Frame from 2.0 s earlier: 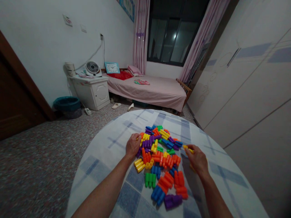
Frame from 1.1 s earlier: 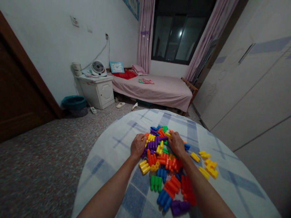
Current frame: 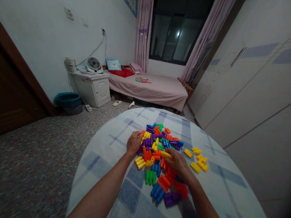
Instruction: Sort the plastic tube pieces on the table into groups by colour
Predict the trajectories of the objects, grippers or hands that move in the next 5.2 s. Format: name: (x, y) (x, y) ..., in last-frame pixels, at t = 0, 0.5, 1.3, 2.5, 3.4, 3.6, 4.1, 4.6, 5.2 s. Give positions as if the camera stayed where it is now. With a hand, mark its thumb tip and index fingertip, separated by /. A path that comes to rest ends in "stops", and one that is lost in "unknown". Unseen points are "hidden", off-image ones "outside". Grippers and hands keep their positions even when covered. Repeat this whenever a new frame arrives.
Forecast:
yellow tube piece: (166, 155) (196, 152) (196, 158) hidden hidden hidden hidden hidden hidden
yellow tube piece: (166, 154) (166, 154) (165, 155) (202, 158) (203, 159) hidden hidden hidden hidden
yellow tube piece: (155, 145) (155, 145) (155, 145) (155, 145) (155, 145) (155, 145) (163, 156) (165, 157) (161, 165)
left hand: (141, 134)/(143, 134) (141, 134)/(143, 134) (141, 134)/(143, 135) (141, 134)/(143, 134) (150, 141)/(151, 136) stops
right hand: (167, 158)/(164, 154) (195, 152)/(196, 148) (168, 157)/(166, 153) (204, 157)/(204, 155) (201, 155)/(202, 152) (181, 152)/(182, 147) (164, 158)/(165, 151) (169, 154)/(168, 151) (163, 158)/(159, 159)

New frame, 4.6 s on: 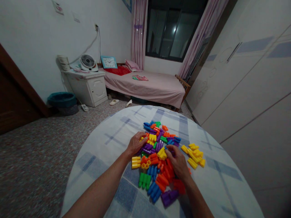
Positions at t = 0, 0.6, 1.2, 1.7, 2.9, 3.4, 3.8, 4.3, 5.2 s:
yellow tube piece: (162, 154) (157, 163) hidden hidden hidden hidden hidden hidden hidden
yellow triple tube piece: (136, 162) (136, 162) (133, 163) (130, 178) hidden (190, 162) stops
yellow tube piece: (152, 139) (152, 139) (152, 139) (152, 139) (152, 139) (147, 140) (149, 141) (153, 139) (203, 160)
small yellow tube piece: (142, 139) (142, 139) (142, 138) (142, 138) hidden hidden (141, 138) (141, 137) (136, 134)
left hand: (147, 138)/(148, 136) (147, 137)/(148, 136) (146, 137)/(148, 136) (146, 137)/(148, 136) (146, 136)/(148, 134) (145, 135)/(147, 133) (145, 137)/(146, 135) (144, 137)/(146, 135) (137, 129)/(135, 127)
right hand: (166, 151)/(165, 148) (160, 155)/(155, 156) (136, 173)/(133, 160) (135, 179)/(130, 174) (176, 145)/(177, 139) (149, 145)/(147, 134) (153, 148)/(149, 138) (154, 142)/(152, 135) (202, 161)/(206, 155)

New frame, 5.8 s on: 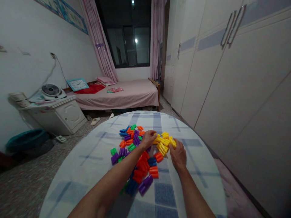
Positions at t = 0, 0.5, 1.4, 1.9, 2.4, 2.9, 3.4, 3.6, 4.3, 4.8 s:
bunch of orange tube pieces: hidden hidden hidden (142, 165) (146, 166) (149, 166) (150, 163) (150, 162) (149, 161) (119, 138)
left hand: (155, 136)/(156, 134) (157, 141)/(160, 140) (160, 156)/(159, 150) (136, 172)/(138, 155) (143, 177)/(145, 157) (154, 180)/(152, 155) (155, 175)/(154, 158) (155, 174)/(155, 156) (156, 171)/(153, 158) (125, 139)/(121, 133)

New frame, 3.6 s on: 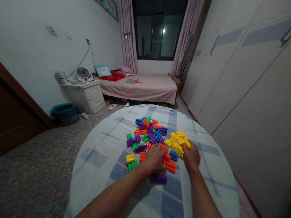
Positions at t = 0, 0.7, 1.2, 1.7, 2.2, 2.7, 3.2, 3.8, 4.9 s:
bunch of orange tube pieces: (163, 154) (163, 153) (138, 125) (126, 127) (122, 130) stops
bunch of orange tube pieces: hidden hidden (168, 158) (168, 158) (171, 163) (173, 164) (161, 145) (150, 142) (128, 130)
left hand: (166, 166)/(167, 151) (166, 164)/(166, 152) (142, 128)/(140, 121) (130, 127)/(126, 121) (175, 176)/(172, 151) (174, 169)/(172, 162) (164, 143)/(163, 145) (155, 136)/(156, 136) (153, 148)/(152, 145)

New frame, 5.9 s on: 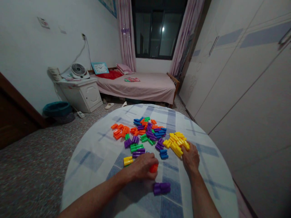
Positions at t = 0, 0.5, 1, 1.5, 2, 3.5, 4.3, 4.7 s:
orange tube piece: (154, 167) (124, 126) hidden hidden hidden hidden hidden hidden
orange triple tube piece: (154, 170) (125, 129) hidden hidden hidden hidden hidden hidden
orange tube piece: (140, 133) (140, 133) (140, 133) (140, 133) (127, 132) (125, 130) stops
blue tube piece: hidden hidden hidden (138, 122) (138, 122) (144, 124) stops
bunch of blue tube pieces: hidden (160, 133) (160, 133) (160, 133) (160, 133) (160, 133) (161, 130) (168, 119)
left hand: (155, 171)/(155, 167) (125, 126)/(125, 124) (131, 140)/(130, 139) (137, 135)/(142, 133) (127, 132)/(128, 131) (141, 125)/(143, 123) (139, 123)/(142, 124) (139, 123)/(142, 124)
right hand: (184, 145)/(186, 141) (184, 145)/(186, 141) (184, 145)/(186, 142) (184, 145)/(186, 142) (184, 146)/(185, 143) (184, 139)/(188, 135) (161, 134)/(160, 129) (166, 122)/(168, 117)

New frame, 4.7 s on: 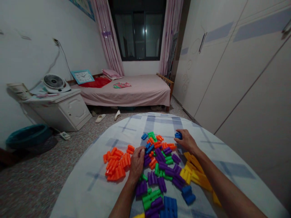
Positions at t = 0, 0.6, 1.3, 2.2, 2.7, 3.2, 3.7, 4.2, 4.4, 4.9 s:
bunch of purple tube pieces: (177, 177) (177, 177) (175, 174) (181, 176) (178, 184) (178, 176) (175, 132) (173, 134) stops
right hand: (176, 138)/(176, 131) (168, 154)/(164, 149) (176, 184)/(166, 158) (177, 162)/(173, 159) (179, 193)/(171, 178) (180, 173)/(175, 170) (177, 130)/(175, 127) (164, 139)/(160, 132) (161, 144)/(155, 135) (162, 144)/(159, 142)

